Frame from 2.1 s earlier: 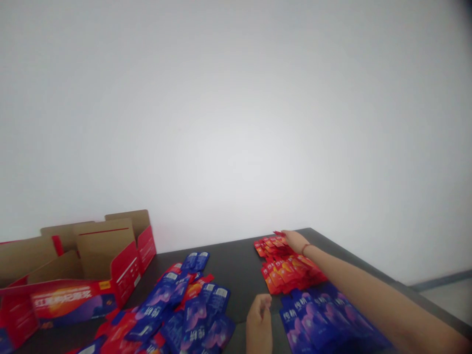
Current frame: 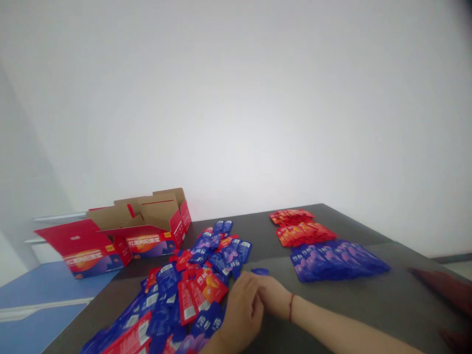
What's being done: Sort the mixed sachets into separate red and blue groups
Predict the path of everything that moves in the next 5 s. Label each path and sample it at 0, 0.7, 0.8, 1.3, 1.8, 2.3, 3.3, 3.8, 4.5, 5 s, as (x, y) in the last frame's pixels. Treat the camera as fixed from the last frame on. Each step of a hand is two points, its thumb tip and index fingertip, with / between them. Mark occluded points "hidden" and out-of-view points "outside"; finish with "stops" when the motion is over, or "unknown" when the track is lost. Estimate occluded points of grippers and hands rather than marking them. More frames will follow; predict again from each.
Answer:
blue sachet: (260, 272) (271, 294) (270, 291) (276, 320) (273, 301) (278, 310) (274, 313) (276, 307) (288, 306) (286, 297)
left hand: (262, 305)/(272, 293) (267, 298)/(272, 297) (265, 290)/(269, 298) (270, 308)/(263, 314) (262, 288)/(261, 298) (270, 294)/(264, 309) outside/(275, 315) (283, 341)/(269, 303) (270, 313)/(281, 299) (264, 307)/(276, 294)

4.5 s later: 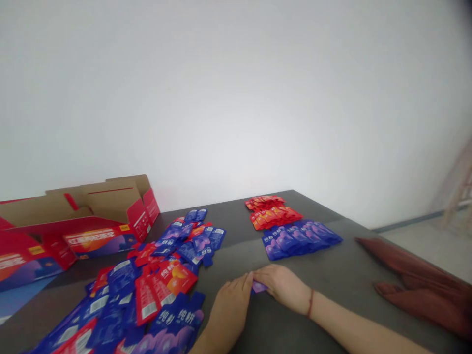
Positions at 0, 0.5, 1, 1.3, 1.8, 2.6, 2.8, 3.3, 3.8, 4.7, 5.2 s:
blue sachet: (257, 285) (256, 278) (306, 231) (302, 234) (299, 235) hidden hidden hidden hidden hidden hidden
blue sachet: (202, 245) (202, 245) (202, 245) (202, 245) (202, 245) (200, 246) (209, 250) (239, 270) (243, 287) (248, 282) (252, 280)
left hand: (240, 295)/(251, 280) (235, 290)/(247, 276) (236, 290)/(247, 276) (237, 291)/(248, 277) (243, 293)/(251, 278) (258, 325)/(263, 321) (253, 311)/(261, 306) (239, 279)/(226, 250) (235, 294)/(250, 264) (231, 286)/(242, 276) (226, 288)/(243, 275)
right hand: (259, 286)/(248, 282) (265, 278)/(250, 274) (316, 230)/(307, 221) (304, 237)/(301, 229) (296, 236)/(295, 228) (207, 262)/(201, 253) (216, 259)/(206, 253) (238, 265)/(228, 269) unknown

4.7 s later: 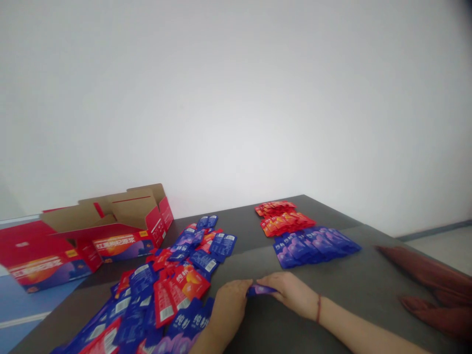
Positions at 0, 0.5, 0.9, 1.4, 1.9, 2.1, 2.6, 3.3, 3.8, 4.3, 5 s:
blue sachet: (261, 290) (265, 288) (264, 281) (315, 240) (309, 242) (308, 242) hidden hidden hidden hidden hidden
blue sachet: (226, 245) (226, 245) (226, 245) (226, 245) (226, 245) (226, 245) (226, 245) (226, 243) (226, 252) (259, 297) (258, 294)
left hand: (243, 293)/(255, 284) (239, 296)/(255, 283) (248, 288)/(256, 280) (250, 282)/(256, 278) (251, 284)/(257, 282) (251, 285)/(258, 282) (252, 286)/(259, 283) (251, 295)/(258, 297) (251, 289)/(259, 290) (250, 289)/(253, 266) (272, 326)/(258, 284)
right hand: (267, 292)/(255, 283) (272, 292)/(253, 281) (275, 285)/(260, 276) (323, 242)/(309, 231) (303, 256)/(294, 242) (306, 255)/(297, 243) (300, 256)/(294, 242) (225, 247)/(222, 246) (229, 250)/(226, 251) (247, 282)/(243, 278) (269, 319)/(259, 280)

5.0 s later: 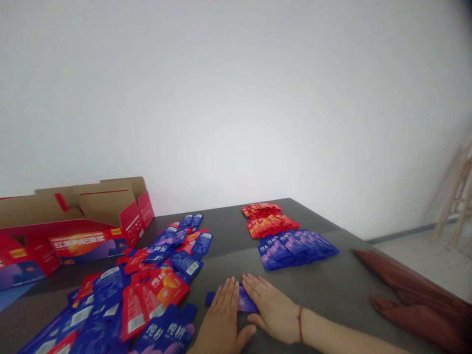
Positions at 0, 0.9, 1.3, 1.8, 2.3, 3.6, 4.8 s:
blue sachet: (240, 299) (247, 286) (296, 236) (295, 242) (295, 246) hidden hidden
blue sachet: hidden hidden hidden hidden hidden (198, 317) (228, 288)
left hand: (252, 331)/(241, 288) (235, 293)/(242, 283) (244, 286)/(251, 275) (282, 258)/(281, 251) (281, 257)/(281, 257) (216, 257)/(222, 251) (220, 283)/(220, 289)
right hand: (251, 324)/(242, 283) (254, 289)/(242, 285) (300, 239)/(291, 231) (304, 244)/(292, 235) (291, 247)/(291, 238) outside (230, 289)/(227, 284)

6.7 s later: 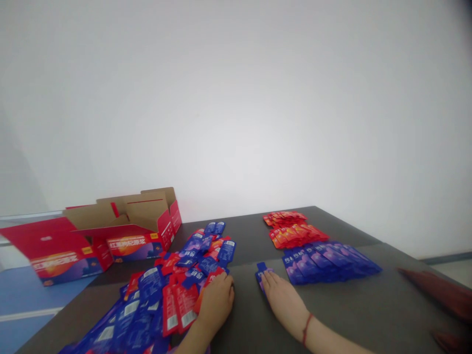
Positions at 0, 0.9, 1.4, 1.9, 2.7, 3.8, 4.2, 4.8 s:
blue sachet: (265, 279) (264, 280) (266, 282) (270, 287) (393, 321) (390, 319) (409, 303) (410, 313)
red sachet: (212, 281) (212, 281) (212, 281) (212, 281) (212, 281) (212, 281) (212, 281) (237, 298)
left hand: (229, 287)/(233, 288) (228, 287)/(229, 272) (236, 280)/(233, 270) (255, 290)/(257, 278) (225, 300)/(220, 282) (224, 300)/(225, 285) (226, 302)/(226, 288) (224, 312)/(239, 289)
right hand: (268, 289)/(258, 278) (274, 315)/(254, 286) (269, 313)/(256, 279) (276, 306)/(257, 287) outside/(373, 316) outside/(378, 326) (434, 344)/(398, 309) (398, 343)/(370, 304)

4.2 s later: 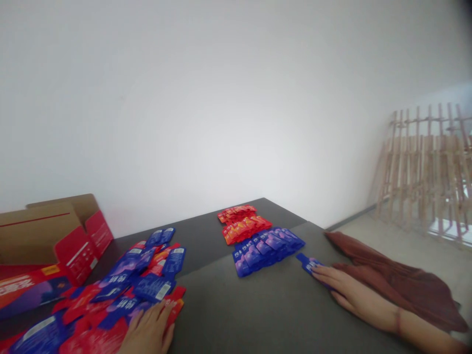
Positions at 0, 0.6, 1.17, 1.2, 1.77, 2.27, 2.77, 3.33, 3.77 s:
red sachet: (173, 305) (177, 320) (170, 347) (170, 344) (166, 338) (161, 329) (174, 316) (184, 252) (195, 227)
left hand: (168, 326)/(172, 307) (164, 341)/(185, 304) (176, 325)/(181, 313) (176, 324)/(180, 311) (160, 299)/(165, 308) (149, 302)/(163, 308) (151, 303)/(160, 312) (185, 277)/(187, 259) (187, 265)/(179, 256)
right hand: (332, 293)/(314, 275) (313, 303)/(297, 278) (182, 343)/(179, 344) (184, 339)/(180, 340) (191, 347)/(186, 345) (185, 316)/(178, 323) (192, 303)/(188, 305) (195, 252)/(193, 255) (199, 231)/(199, 228)

